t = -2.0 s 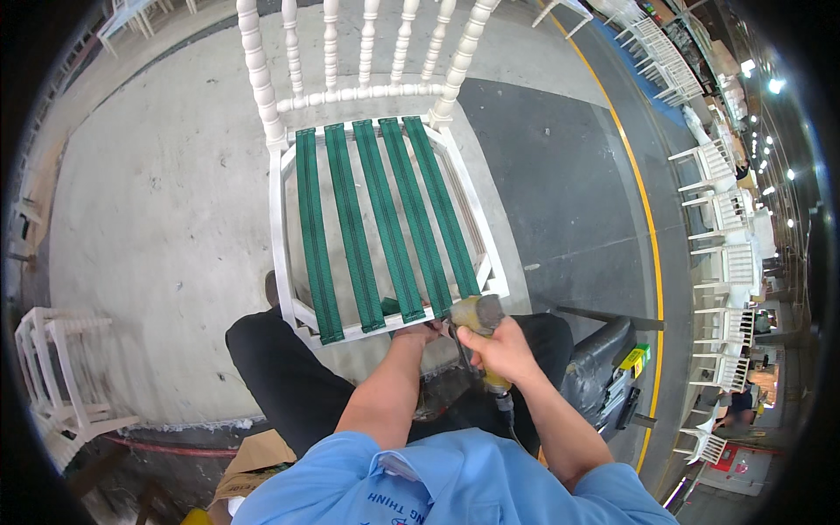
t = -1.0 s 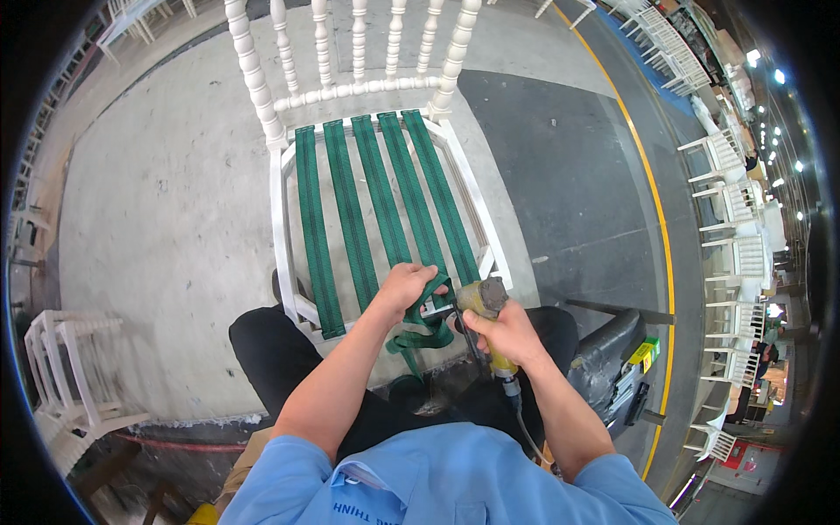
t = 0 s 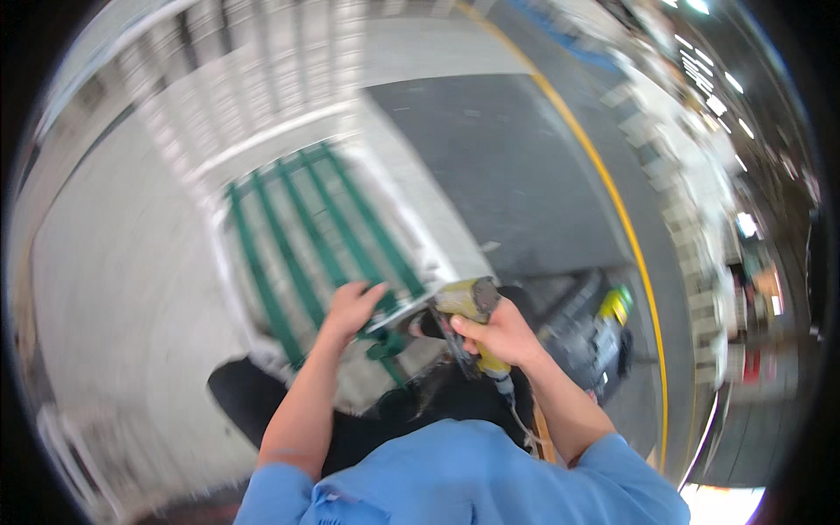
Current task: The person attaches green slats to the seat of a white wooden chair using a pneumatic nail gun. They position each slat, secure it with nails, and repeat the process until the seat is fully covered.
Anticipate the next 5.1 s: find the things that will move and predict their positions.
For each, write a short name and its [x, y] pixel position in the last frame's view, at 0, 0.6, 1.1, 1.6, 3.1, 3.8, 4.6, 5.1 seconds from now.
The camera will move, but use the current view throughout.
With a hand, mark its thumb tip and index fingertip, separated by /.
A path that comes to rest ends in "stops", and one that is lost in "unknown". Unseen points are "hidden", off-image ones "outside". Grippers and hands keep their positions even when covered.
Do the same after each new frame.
white wooden chair with green seat straps: [299, 197] [299, 197] [299, 197] [299, 197] [299, 197] [299, 197] [311, 173] [339, 155]
yellow pneumatic nail gun: [475, 319] [584, 348] stops
long green webbing strap: [385, 339] [367, 337] [371, 345] [387, 343] [428, 297] [314, 419] [291, 429] [267, 227]
left hand: [384, 288]/[376, 291] [377, 301]/[357, 282] [381, 315]/[358, 308] [378, 302]/[380, 314] [420, 260]/[427, 253] [303, 420]/[314, 395] [247, 404]/[257, 385] [238, 151]/[239, 132]
right hand: [452, 319]/[449, 308] [580, 326]/[571, 333] [575, 406]/[589, 405] [589, 370]/[598, 336] [590, 394]/[602, 386] [354, 448]/[353, 456] [409, 269]/[401, 276] [433, 280]/[436, 279]

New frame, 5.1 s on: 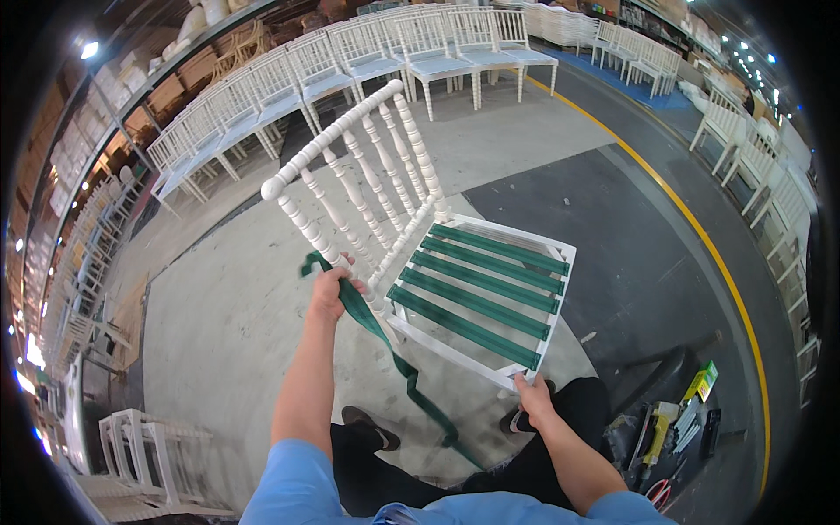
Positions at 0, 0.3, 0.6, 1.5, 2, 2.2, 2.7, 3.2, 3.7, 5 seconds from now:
white wooden chair with green seat straps: [433, 269] [407, 304] [385, 350] [398, 377] stops
long green webbing strap: [374, 328] [383, 389] [416, 464] [481, 439] [480, 435] [476, 432] [453, 418] [437, 417] [437, 413] [412, 393]
left hand: [347, 271]/[347, 254] [335, 351]/[328, 335] [375, 456]/[353, 430] [495, 479]/[503, 472] [368, 428]/[383, 422] [392, 403]/[413, 401] [416, 388]/[440, 392] [401, 394]/[420, 394] [383, 375]/[380, 371] [369, 354]/[360, 344]
right hand: [518, 374]/[523, 373] [535, 357]/[540, 361] [540, 327]/[545, 328] [480, 427]/[469, 433] [484, 428]/[480, 431] [472, 420]/[470, 426] [455, 402]/[453, 413] [411, 381]/[409, 381] [416, 378]/[419, 382] [384, 347]/[383, 348]

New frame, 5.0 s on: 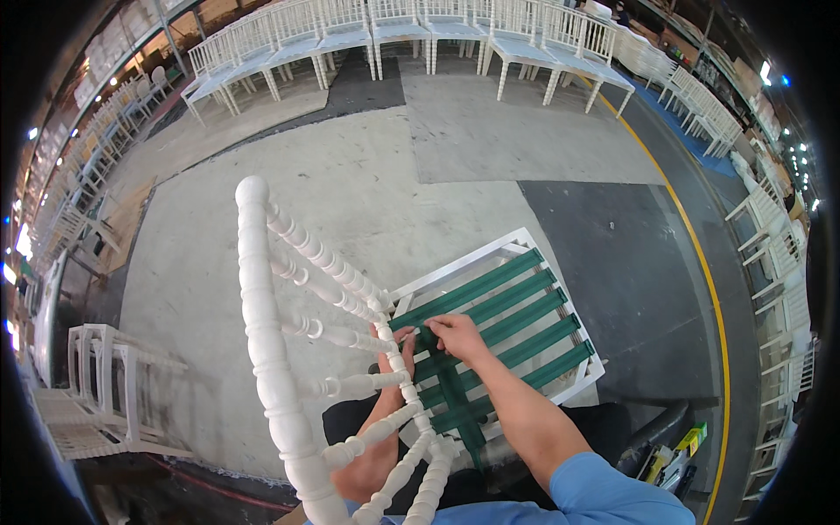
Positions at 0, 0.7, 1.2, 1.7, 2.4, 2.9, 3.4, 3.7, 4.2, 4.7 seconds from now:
yellow pneumatic nail gun: [656, 467] [656, 467] [656, 467] [656, 467] [656, 467] [656, 467] [656, 467] [652, 468] [650, 376] [438, 290]
long green webbing strap: [449, 383] [446, 373] [443, 372] [444, 374] [445, 368] [445, 373] [425, 376] [427, 381] [447, 378] [451, 374]
left hand: [412, 330]/[403, 316] [412, 303]/[404, 303] [410, 306]/[399, 300] [409, 309]/[396, 297] [417, 309]/[404, 292] stops
right hand: [431, 326]/[427, 327] [433, 288]/[424, 300] [419, 302]/[416, 293] [420, 304]/[416, 298] [410, 288]/[411, 287] [408, 283]/[409, 278] [641, 426]/[643, 425] [647, 467]/[653, 466] [640, 366]/[644, 347] [417, 282]/[424, 286]

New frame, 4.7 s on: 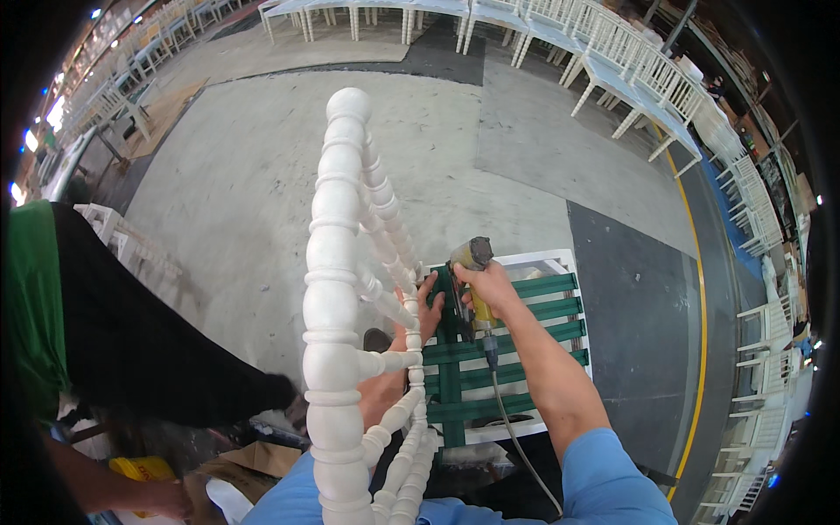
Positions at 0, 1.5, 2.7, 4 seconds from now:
yellow pneumatic nail gun: [475, 282] [465, 286] [594, 523] [594, 524]
left hand: [438, 290]/[431, 269] [438, 292]/[429, 270] [458, 316]/[454, 292] [459, 436]/[452, 447]
right hand: [455, 266]/[458, 273] [441, 272]/[450, 280] [612, 508]/[598, 508] [488, 419]/[482, 429]

